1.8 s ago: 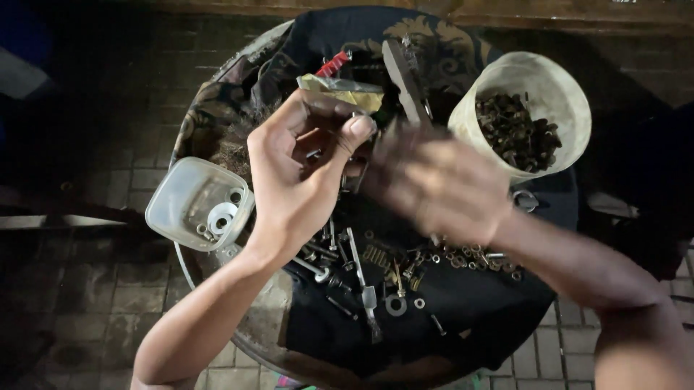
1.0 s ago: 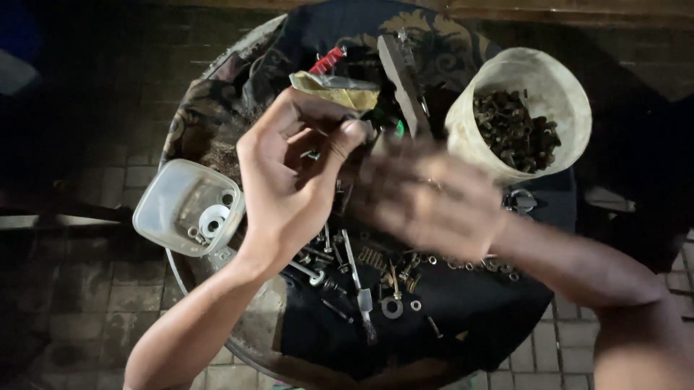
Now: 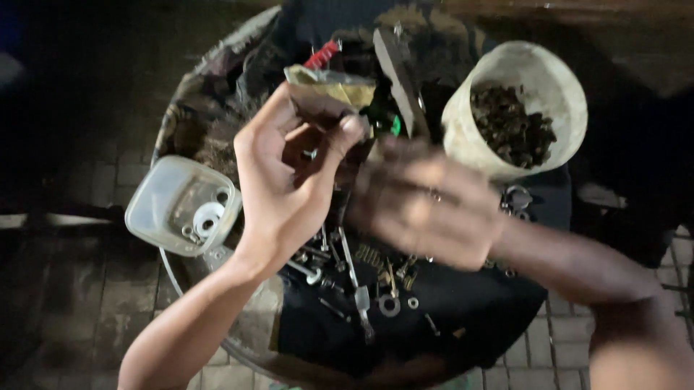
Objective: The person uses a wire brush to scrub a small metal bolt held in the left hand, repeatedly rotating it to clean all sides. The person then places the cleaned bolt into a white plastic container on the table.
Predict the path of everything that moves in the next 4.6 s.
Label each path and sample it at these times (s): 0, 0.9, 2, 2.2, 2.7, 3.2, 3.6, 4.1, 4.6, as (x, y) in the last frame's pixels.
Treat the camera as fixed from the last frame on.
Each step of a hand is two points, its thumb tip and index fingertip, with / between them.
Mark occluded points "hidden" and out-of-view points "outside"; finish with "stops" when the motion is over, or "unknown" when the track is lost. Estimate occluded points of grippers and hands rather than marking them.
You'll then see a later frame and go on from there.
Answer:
folded gray sandpaper piece: (369, 179) (386, 141) (388, 116) (386, 141) (375, 167) (371, 178) (384, 129) (388, 115) (389, 109)
left hand: (361, 117)/(347, 112) (360, 122)/(349, 97) (359, 121)/(348, 102) (359, 121)/(347, 99) (353, 121)/(342, 106) (353, 118)/(344, 103) (357, 120)/(348, 106) (352, 116)/(340, 111) (358, 123)/(348, 107)
right hand: (367, 189)/(366, 194) (373, 175)/(369, 177) (398, 174)/(387, 166) (379, 174)/(382, 177) (371, 196)/(366, 193) (368, 209)/(362, 198) (386, 178)/(372, 160) (391, 183)/(376, 156) (393, 162)/(385, 170)

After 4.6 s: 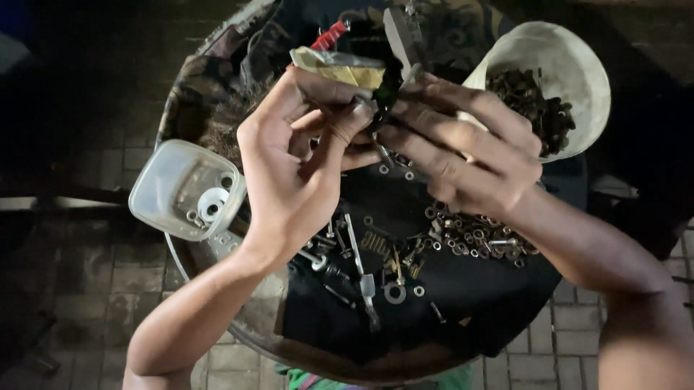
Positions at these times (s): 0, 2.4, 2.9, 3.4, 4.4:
threaded steel bolt: (375, 130) (364, 113) (373, 112) (366, 130) (362, 120)
folded gray sandpaper piece: (399, 100) (384, 146) (398, 125) (393, 105) (389, 112)
left hand: (367, 114)/(356, 97) (367, 116)/(351, 94) (371, 111)/(348, 100) (362, 107)/(333, 100) (361, 106)/(338, 100)
right hand: (402, 155)/(394, 163) (391, 182)/(377, 173) (390, 170)/(384, 156) (412, 131)/(394, 129) (364, 173)/(367, 154)

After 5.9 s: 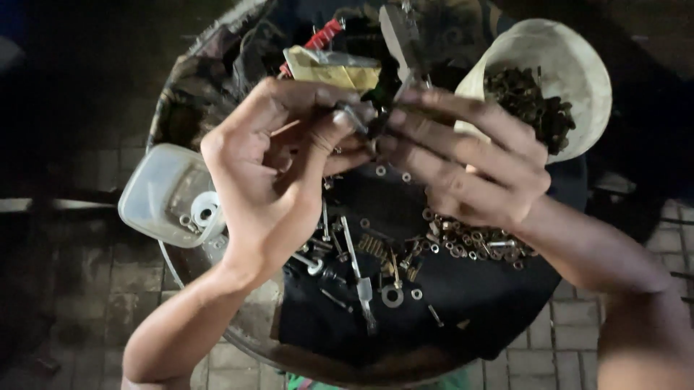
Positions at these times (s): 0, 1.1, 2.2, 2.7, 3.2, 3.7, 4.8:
threaded steel bolt: (354, 119) (372, 110) (370, 117) (369, 112) (369, 123) (368, 112) (367, 107)
folded gray sandpaper piece: (397, 110) (381, 155) (378, 172) (375, 164) (376, 170) (375, 166) (397, 107)
left hand: (348, 118)/(342, 99) (366, 114)/(342, 106) (363, 113)/(339, 108) (362, 108)/(338, 98) (361, 113)/(337, 105) (358, 110)/(337, 98) (360, 118)/(346, 98)
right hand: (398, 159)/(386, 152) (371, 175)/(378, 173) (365, 206)/(365, 197) (369, 206)/(371, 197) (376, 197)/(374, 195) (376, 194)/(369, 185) (384, 164)/(386, 161)

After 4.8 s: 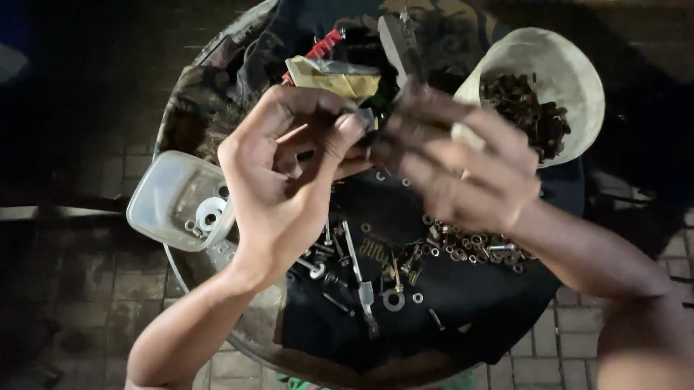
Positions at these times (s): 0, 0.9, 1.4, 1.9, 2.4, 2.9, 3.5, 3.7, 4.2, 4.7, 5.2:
threaded steel bolt: (363, 121) (359, 133) (363, 138) (373, 135) (383, 96) (385, 109) (394, 110) (394, 114) (397, 127) (397, 132) (391, 127)
folded gray sandpaper piece: (393, 121) (375, 184) (381, 180) (430, 116) (403, 120) (420, 96) (423, 89) (413, 110) (421, 95) (417, 115) (414, 134)
left hand: (357, 132)/(344, 113) (352, 129)/(341, 110) (348, 132)/(341, 115) (346, 126)/(337, 109) (359, 113)/(342, 96) (364, 129)/(369, 111) (398, 151)/(397, 134) (401, 166)/(397, 134) (407, 178)/(404, 162) (404, 174)/(399, 174) (398, 161)/(398, 174)
right hand: (381, 175)/(383, 171) (366, 203)/(367, 202) (370, 207)/(373, 200) (437, 90)/(424, 83) (415, 110)/(416, 86) (429, 107)/(433, 99) (443, 121)/(431, 105) (418, 134)/(413, 137) (433, 146)/(420, 149) (432, 138)/(421, 142) (423, 152)/(416, 150)

